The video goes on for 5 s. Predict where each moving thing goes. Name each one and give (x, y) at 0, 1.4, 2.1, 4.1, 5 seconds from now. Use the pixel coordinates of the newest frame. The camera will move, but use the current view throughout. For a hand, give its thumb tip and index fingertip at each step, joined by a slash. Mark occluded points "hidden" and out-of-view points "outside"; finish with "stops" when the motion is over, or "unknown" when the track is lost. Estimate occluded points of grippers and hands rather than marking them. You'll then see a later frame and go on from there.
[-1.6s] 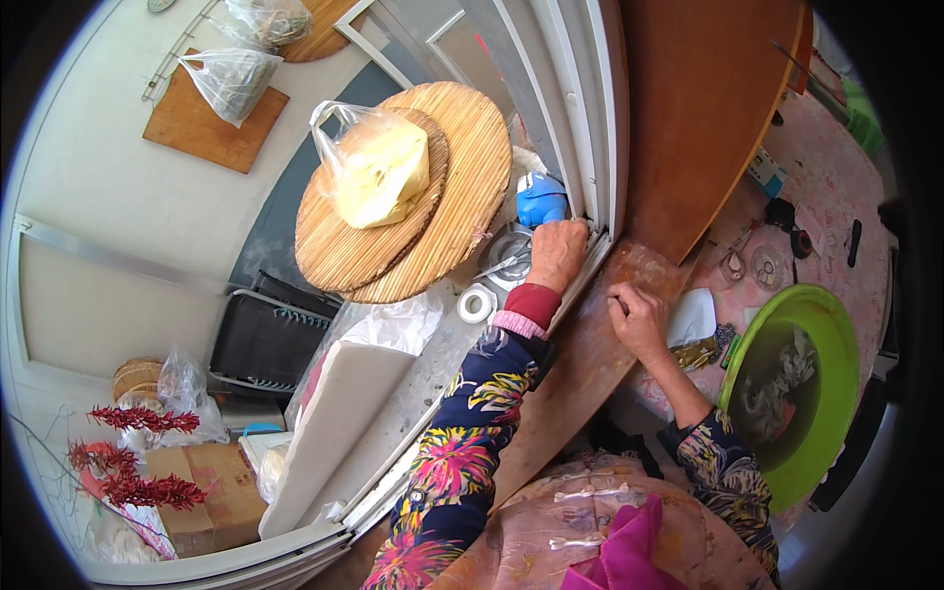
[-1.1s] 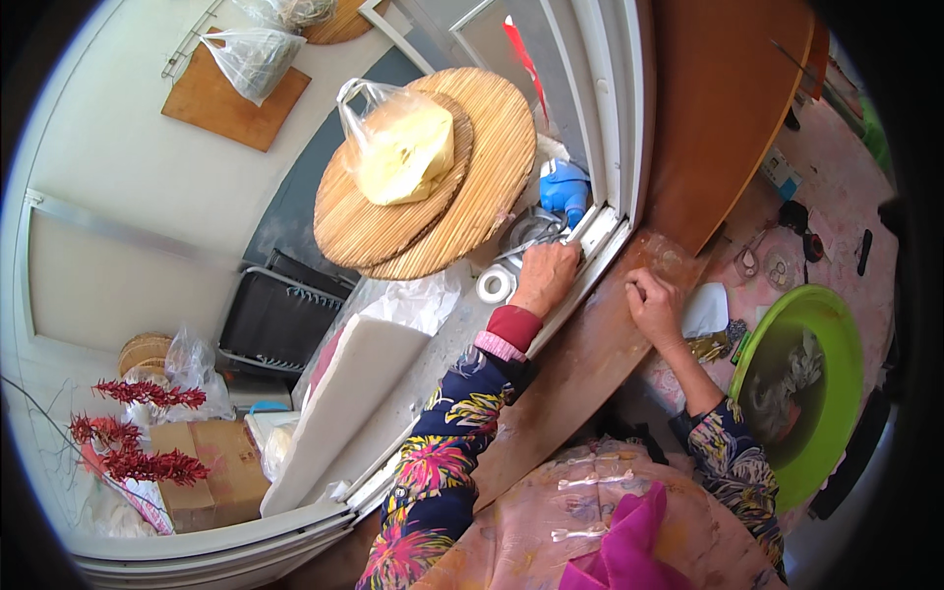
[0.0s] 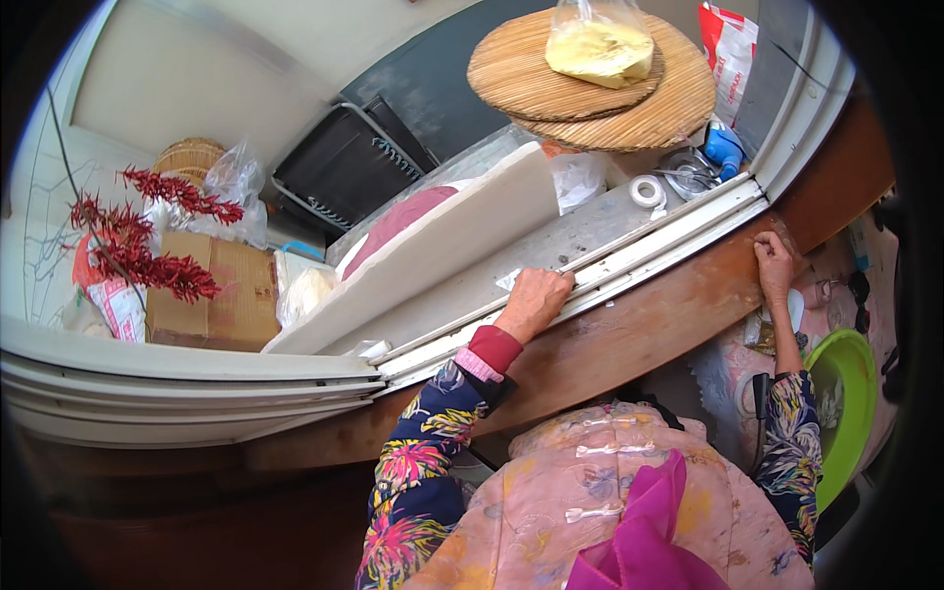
small dirty gray wipe: hidden (596, 240) (654, 245) (409, 364) (421, 357)
left hand: (561, 287)/(559, 284) (567, 266)/(562, 247) (464, 417)/(465, 407) (454, 490)/(457, 481) (456, 482)/(460, 475)
right hand: (758, 242)/(758, 238) (598, 238)/(592, 223) (658, 241)/(659, 243) (417, 359)/(412, 359) (426, 358)/(427, 359)

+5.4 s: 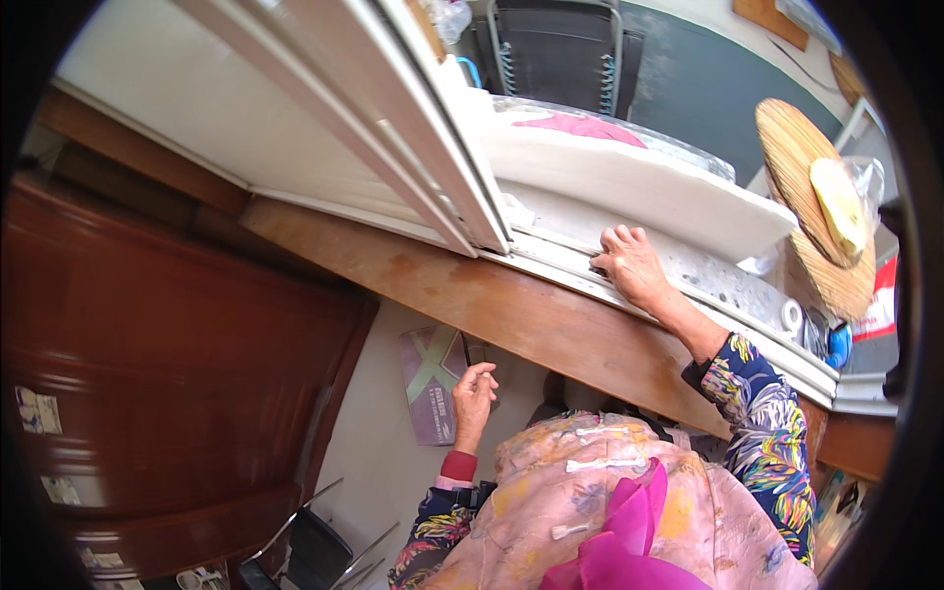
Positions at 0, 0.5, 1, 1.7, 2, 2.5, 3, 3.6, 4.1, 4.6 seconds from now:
small dirty gray wipe: (599, 264) (630, 260) (641, 260) (671, 277) (665, 280) (659, 283) (637, 278) (647, 288) (612, 276) (604, 278)
left hand: (486, 373)/(493, 366) (470, 281)/(478, 271) (460, 247)/(465, 240) (473, 253)/(473, 248) (474, 256)/(475, 251) (472, 264)/(473, 259) (471, 269)/(472, 265) (469, 275)/(470, 271) stops
right hand: (605, 267)/(599, 268) (638, 262)/(630, 260) (648, 262)/(642, 259) (682, 290)/(678, 277) (686, 293)/(671, 281) (673, 293)/(661, 280) (645, 280)/(644, 274) (660, 292)/(652, 280) (619, 277)/(620, 271) (612, 286)/(616, 284)

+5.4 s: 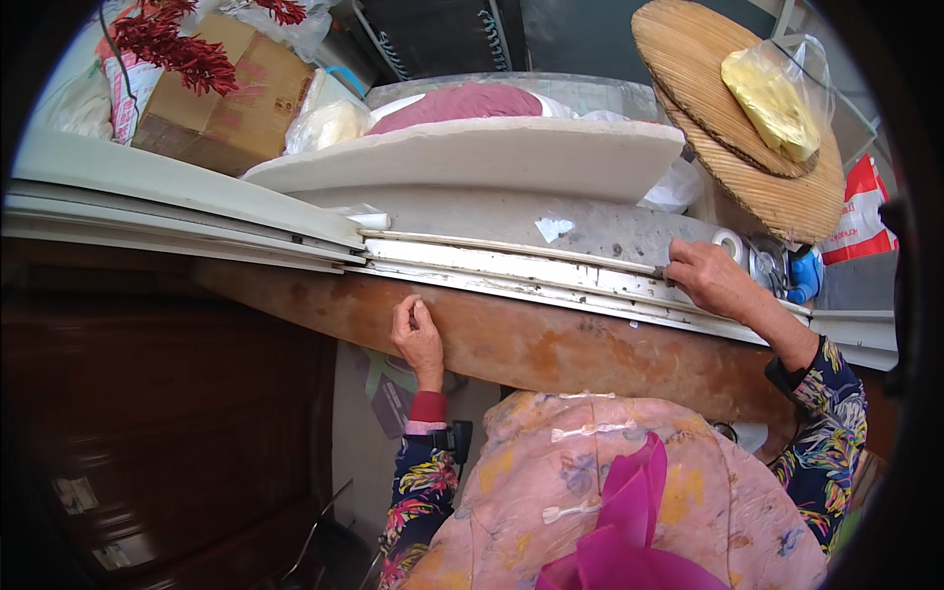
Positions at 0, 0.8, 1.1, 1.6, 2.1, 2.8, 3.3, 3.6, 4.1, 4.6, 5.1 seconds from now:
small dirty gray wipe: (662, 274) (608, 280) (610, 233) (569, 272) (563, 283) (558, 289) (579, 290) (608, 289) (676, 248) (660, 288) (657, 291)
right hand: (679, 283)/(677, 277) (622, 284)/(626, 280) (618, 218)/(609, 212) (573, 266)/(565, 264) (587, 284)/(571, 279) (582, 285)/(576, 278) (601, 295)/(607, 290) (629, 298)/(633, 292) (688, 258)/(691, 252) (668, 300)/(681, 292) (679, 307)/(658, 298)

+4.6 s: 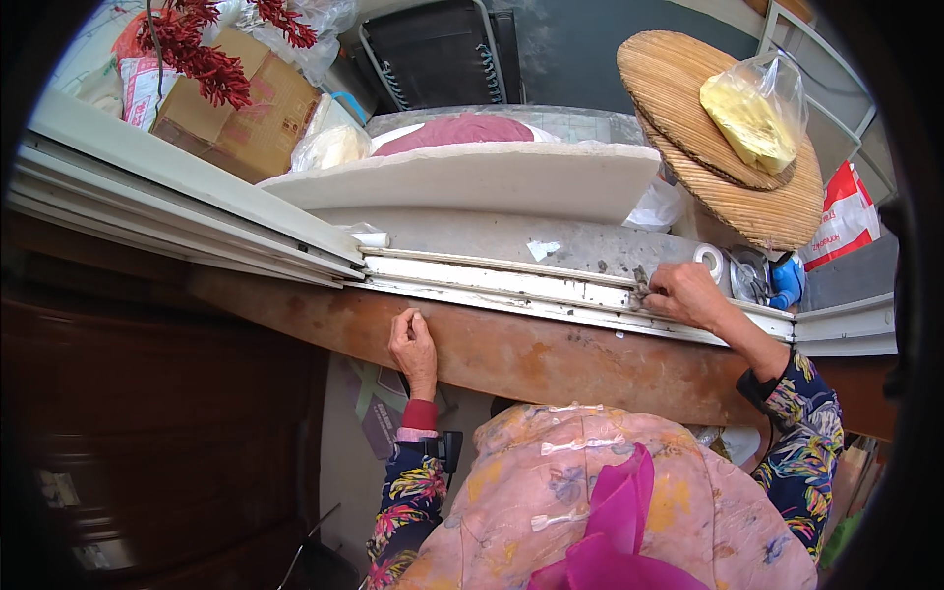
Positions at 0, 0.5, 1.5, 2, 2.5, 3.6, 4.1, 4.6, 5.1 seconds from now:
small dirty gray wipe: (642, 289) (638, 290) (599, 298) (638, 262) (650, 296) (583, 259) (652, 254) (657, 261) (657, 261)
left hand: (415, 314)/(416, 311) (415, 316)/(415, 312) (415, 319)/(415, 316) (415, 319)/(415, 316) (415, 320)/(415, 318) (413, 323)/(413, 320) (414, 323)/(414, 319) (440, 318)/(445, 315) (547, 356)/(551, 351)
right hand: (649, 300)/(661, 293) (659, 306)/(638, 298) (611, 300)/(609, 294) (647, 266)/(641, 259) (674, 305)/(661, 286) (589, 270)/(590, 258) (656, 264)/(657, 260) (693, 293)/(689, 286) (644, 462)/(659, 441)

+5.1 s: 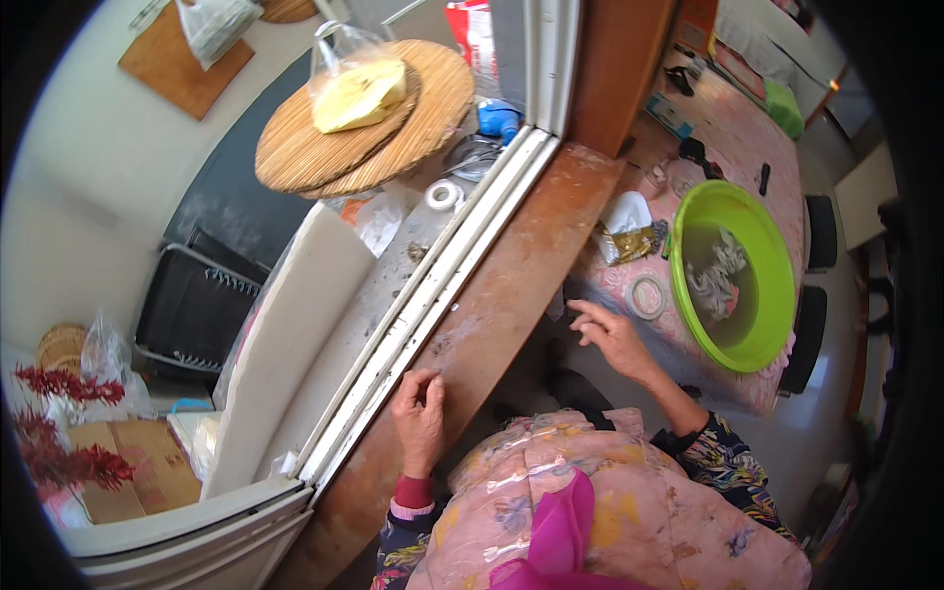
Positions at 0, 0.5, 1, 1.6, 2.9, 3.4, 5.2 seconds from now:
gray wet rag: (729, 255) (726, 256) (709, 265) (724, 259) (717, 280) (699, 270) (699, 270)
left hand: (438, 380)/(436, 375) (506, 358)/(497, 372) (585, 322)/(583, 319) (720, 266)/(695, 255) (679, 287)/(673, 267) (571, 344)/(566, 330) (601, 291)/(582, 270)
right hand: (582, 326)/(572, 304) (734, 266)/(736, 262) (708, 265)/(707, 265) (722, 268)/(720, 253) (717, 271)/(715, 267) (680, 215)/(676, 199) (640, 195)/(632, 198)

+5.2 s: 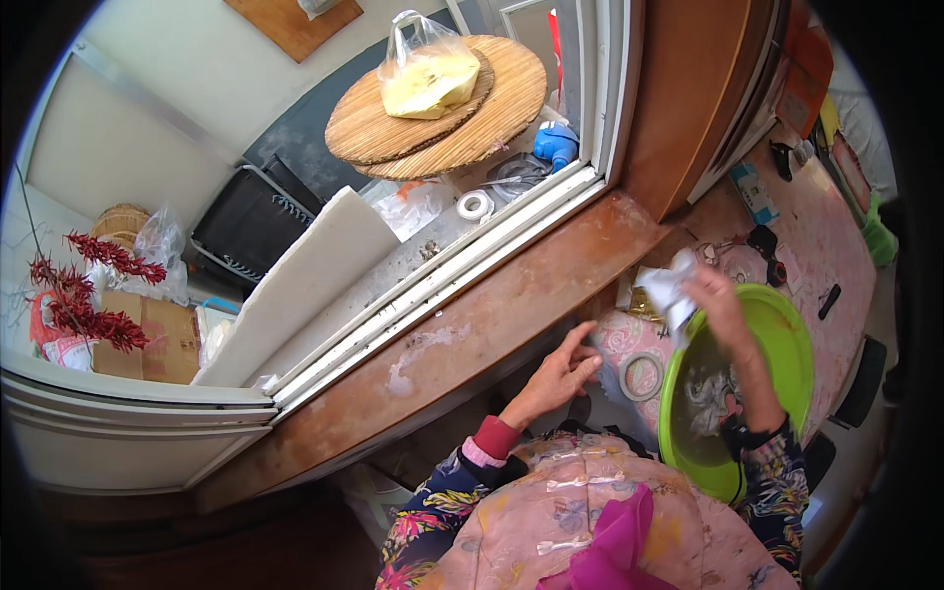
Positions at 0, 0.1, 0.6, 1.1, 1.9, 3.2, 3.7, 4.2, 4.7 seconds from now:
clean white wipe: (668, 291) (614, 344) (516, 345) (508, 339) (502, 241) (589, 181) (588, 182) (573, 183) (599, 184)
left hand: (596, 365)/(594, 332) (598, 363)/(593, 319) (510, 346)/(521, 329) (499, 360)/(500, 340) (486, 243)/(495, 232) (586, 190)/(587, 186) (583, 194)/(580, 197) (560, 194)/(558, 194) (585, 194)/(592, 188)
right hand: (688, 278)/(678, 277) (626, 343)/(618, 343) (544, 336)/(539, 328) (524, 338)/(524, 333) (611, 253)/(611, 248) (605, 245)/(607, 240) stops

